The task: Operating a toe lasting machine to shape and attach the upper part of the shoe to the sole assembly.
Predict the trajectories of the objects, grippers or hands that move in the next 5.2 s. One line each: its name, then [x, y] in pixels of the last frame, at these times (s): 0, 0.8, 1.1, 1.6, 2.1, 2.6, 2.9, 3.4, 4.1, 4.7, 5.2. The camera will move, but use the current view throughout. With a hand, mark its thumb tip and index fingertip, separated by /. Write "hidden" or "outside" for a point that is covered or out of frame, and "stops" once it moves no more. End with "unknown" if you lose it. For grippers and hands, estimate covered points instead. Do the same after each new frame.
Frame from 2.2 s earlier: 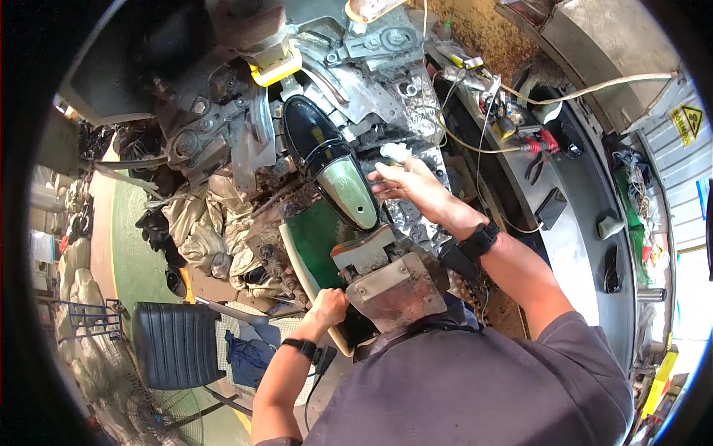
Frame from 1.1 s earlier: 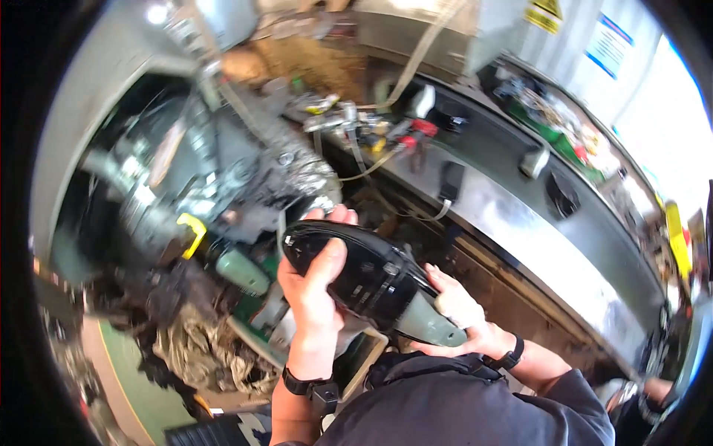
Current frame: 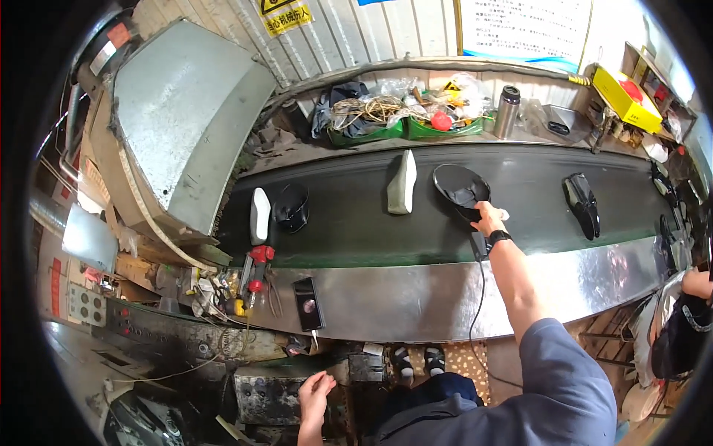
black leather shoe upper: [461, 191] [449, 305] [458, 307] [452, 296] [398, 322] [399, 323] [403, 324] [333, 353] outside outside outside
pale green shoe last: [402, 183] [382, 192] [385, 230] [399, 307] [415, 343] [417, 346] [421, 349] [378, 372] outside outside outside
left hand: [314, 389]/[312, 384] [392, 219]/[368, 196] [372, 259]/[379, 234] [425, 354]/[432, 347] [378, 284]/[380, 289] [388, 289]/[376, 289] [395, 292]/[378, 291] [310, 324]/[303, 325] outside outside outside
right hand: [448, 218]/[458, 213] [479, 346]/[476, 338] [493, 342]/[487, 331] [496, 318]/[484, 309] [428, 379]/[418, 364] [421, 369]/[426, 337] [421, 367]/[427, 333] [350, 340]/[355, 341] outside outside outside

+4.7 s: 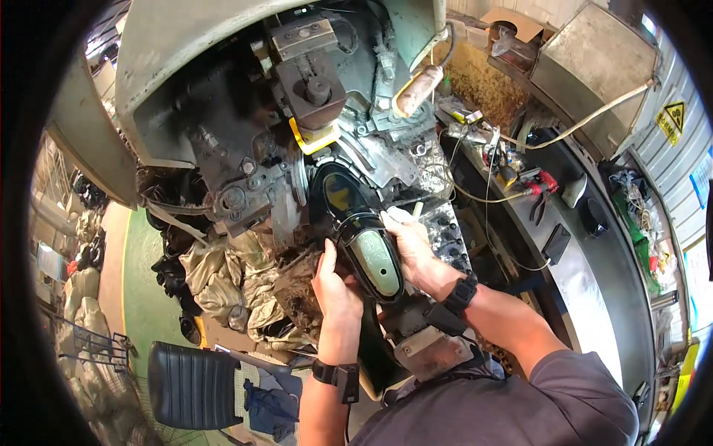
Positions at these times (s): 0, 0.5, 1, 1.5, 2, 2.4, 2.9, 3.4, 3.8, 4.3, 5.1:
left hand: [325, 242]/[341, 238] [326, 238]/[342, 232] [331, 244]/[342, 232] [331, 241]/[347, 227] [306, 272]/[298, 263] [287, 315]/[279, 312] [294, 292]/[291, 287] [329, 228]/[355, 222] [327, 228]/[353, 222] [327, 226]/[348, 217] [330, 234]/[346, 224]
right hand: [384, 213]/[383, 211] [377, 208]/[375, 210] [376, 209]/[370, 208] [378, 203]/[370, 205] [383, 211]/[374, 213] [387, 207]/[374, 215] [390, 205]/[366, 228] [385, 213]/[368, 225] [386, 213]/[367, 228] [383, 208]/[370, 212] [380, 214]/[376, 213]

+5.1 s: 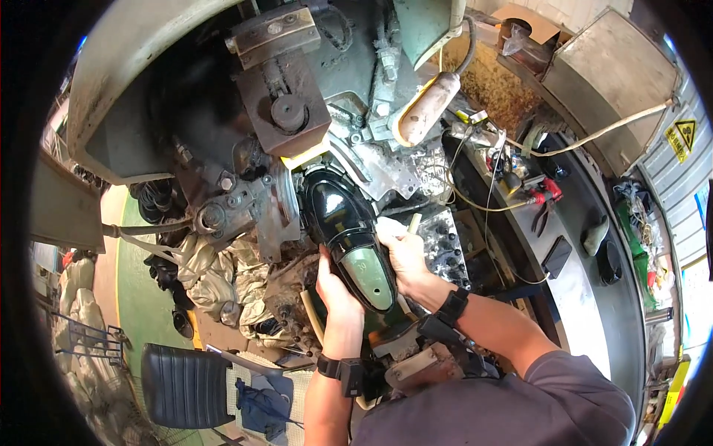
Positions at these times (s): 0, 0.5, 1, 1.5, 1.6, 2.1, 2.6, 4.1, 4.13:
left hand: [322, 247]/[339, 236] [320, 249]/[335, 237] [323, 248]/[334, 246] [319, 249]/[339, 235] [318, 247]/[339, 234] [319, 242]/[344, 231] [316, 241]/[344, 231] [353, 299]/[361, 288] [369, 319]/[368, 308]
right hand: [377, 228]/[372, 225] [376, 228]/[370, 224] [377, 224]/[372, 219] [378, 226]/[372, 222] [378, 226]/[372, 222] [381, 224]/[377, 220] [378, 225]/[374, 220] [426, 243]/[422, 250] [442, 243]/[438, 246]

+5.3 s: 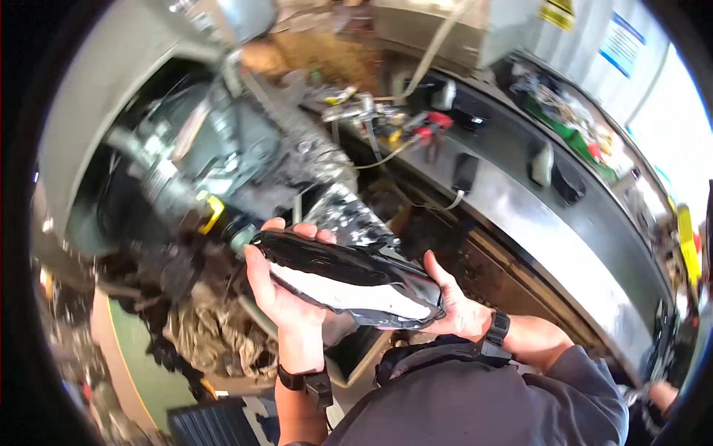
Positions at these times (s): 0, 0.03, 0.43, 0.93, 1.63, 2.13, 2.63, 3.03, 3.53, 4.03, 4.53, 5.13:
black lasted shoe on green last: [348, 279] [397, 264] [558, 244] [651, 263] [651, 263] [651, 263] [651, 263] [651, 263] [651, 263] [651, 263] [651, 263] hidden
black leather shoe upper: [568, 182] [568, 182] [568, 182] [568, 182] [580, 247] [573, 269] [586, 258] [565, 252] [548, 239] [535, 246] [520, 224] [331, 247]
pale green shoe last: [543, 165] [543, 165] [543, 165] [543, 165] [543, 165] [555, 182] [564, 226] [572, 219] [546, 257] [543, 263] [534, 252] [382, 282]
left hand: [242, 252]/[280, 223] [261, 239]/[301, 212] [472, 228]/[470, 225] [434, 257]/[428, 252] [517, 207]/[516, 203] [541, 201]/[539, 173] [538, 250]/[551, 254] [561, 211]/[561, 230] [553, 213]/[546, 212] [543, 233]/[537, 214] [530, 197]/[519, 192] [290, 187]/[292, 195]
right hand: [430, 256]/[384, 274] [443, 255]/[400, 269] [565, 260]/[555, 257] [586, 238]/[584, 238] [589, 276]/[585, 275] [565, 293]/[564, 294] [588, 290]/[583, 286] [572, 279]/[575, 270] [530, 269]/[557, 263] [527, 277]/[548, 263] [544, 238]/[535, 239] [363, 231]/[361, 227]

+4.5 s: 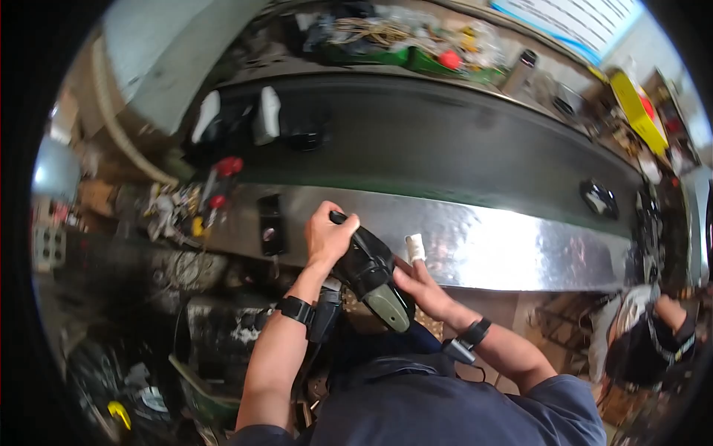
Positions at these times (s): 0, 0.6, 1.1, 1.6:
black leather shoe upper: [361, 260] [207, 401] [165, 410] [162, 397]
pale green shoe last: [385, 306] outside outside outside
left hand: [355, 218]/[340, 217] [153, 394]/[159, 390] [181, 436]/[184, 431] [174, 421]/[178, 415]
right hand: [394, 277]/[398, 257] [207, 395]/[207, 387] [173, 409]/[172, 401] [164, 395]/[162, 389]

